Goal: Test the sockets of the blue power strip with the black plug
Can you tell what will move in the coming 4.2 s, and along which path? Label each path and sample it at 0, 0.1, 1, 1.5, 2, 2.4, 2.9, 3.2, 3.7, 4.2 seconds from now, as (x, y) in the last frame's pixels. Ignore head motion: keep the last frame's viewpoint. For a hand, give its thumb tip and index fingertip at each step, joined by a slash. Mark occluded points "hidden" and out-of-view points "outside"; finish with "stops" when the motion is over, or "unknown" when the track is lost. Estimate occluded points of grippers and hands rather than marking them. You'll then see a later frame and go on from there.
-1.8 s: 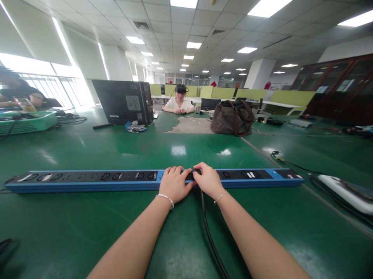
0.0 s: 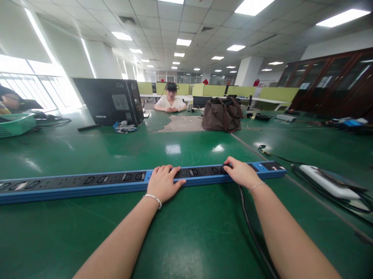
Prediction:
black power plug with cable: (227, 167) (227, 167) (228, 167) (228, 168) (228, 167) (238, 161) (262, 159) (256, 163) (253, 164) (254, 164)
right hand: (225, 167)/(225, 167) (225, 167)/(225, 167) (225, 168)/(224, 166) (224, 169)/(223, 166) (224, 169)/(223, 165) (234, 161)/(234, 157) (263, 157)/(261, 156) (257, 159)/(257, 162) (252, 162)/(252, 165) (251, 163)/(252, 166)

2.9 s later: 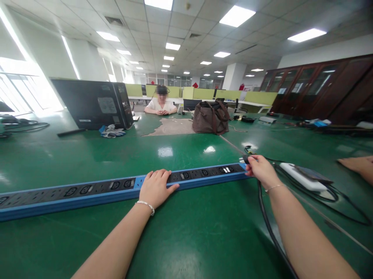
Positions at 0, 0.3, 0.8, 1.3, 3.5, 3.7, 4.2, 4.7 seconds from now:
black power plug with cable: (247, 159) (242, 163) (239, 164) (240, 164) hidden (241, 165) (253, 160) (259, 158)
right hand: (247, 157)/(246, 156) (242, 159)/(243, 162) (238, 162)/(239, 165) (238, 163)/(239, 166) unknown

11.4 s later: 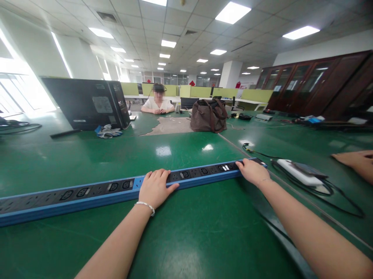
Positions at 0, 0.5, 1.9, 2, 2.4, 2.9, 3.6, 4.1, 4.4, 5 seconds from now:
black power plug with cable: (240, 164) (240, 164) (217, 166) stops
right hand: (237, 162)/(242, 168) (238, 164)/(244, 171) (217, 165)/(216, 164) (217, 165)/(216, 164) (214, 167)/(214, 166) stops

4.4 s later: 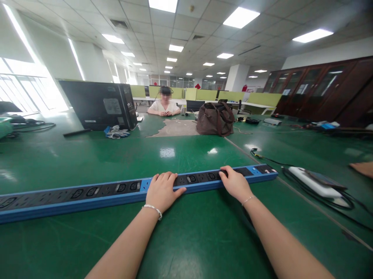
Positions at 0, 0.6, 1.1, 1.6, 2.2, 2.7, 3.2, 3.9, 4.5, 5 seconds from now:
black power plug with cable: (224, 173) (224, 173) (225, 173) (224, 172) (246, 155) (222, 174) (190, 180) (166, 170) (180, 175) (180, 175)
left hand: (184, 187)/(178, 176) (184, 187)/(177, 176) (184, 188)/(178, 176) (184, 188)/(178, 176) (184, 188)/(178, 176) (184, 188)/(178, 176) (189, 180)/(186, 175) (167, 168)/(166, 167) (182, 174)/(178, 174) (182, 174)/(178, 174)
right hand: (222, 172)/(221, 170) (222, 172)/(221, 169) (223, 172)/(221, 169) (221, 171)/(222, 170) (247, 154)/(244, 154) (223, 170)/(221, 167) (194, 179)/(191, 175) (207, 177)/(202, 171) (204, 176)/(199, 171) (204, 176)/(199, 172)

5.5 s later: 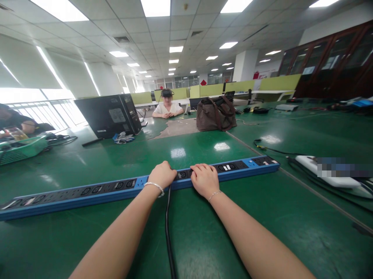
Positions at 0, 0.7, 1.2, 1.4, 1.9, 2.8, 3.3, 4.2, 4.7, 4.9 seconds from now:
black power plug with cable: (173, 174) (172, 173) (175, 175) (176, 174) (178, 175) (176, 175) (176, 174) (136, 159) (136, 178) (137, 178)
left hand: (172, 171)/(170, 171) (172, 172)/(171, 172) (174, 174)/(172, 173) (174, 173)/(173, 171) (176, 173)/(175, 172) (174, 172)/(173, 172) (174, 172)/(172, 172) (136, 157)/(136, 160) (137, 174)/(137, 178) (138, 175)/(136, 178)
right hand: (194, 172)/(190, 168) (194, 172)/(190, 168) (193, 171)/(190, 168) (190, 173)/(187, 168) (185, 176)/(182, 170) (179, 184)/(179, 171) (179, 184)/(179, 171) unknown

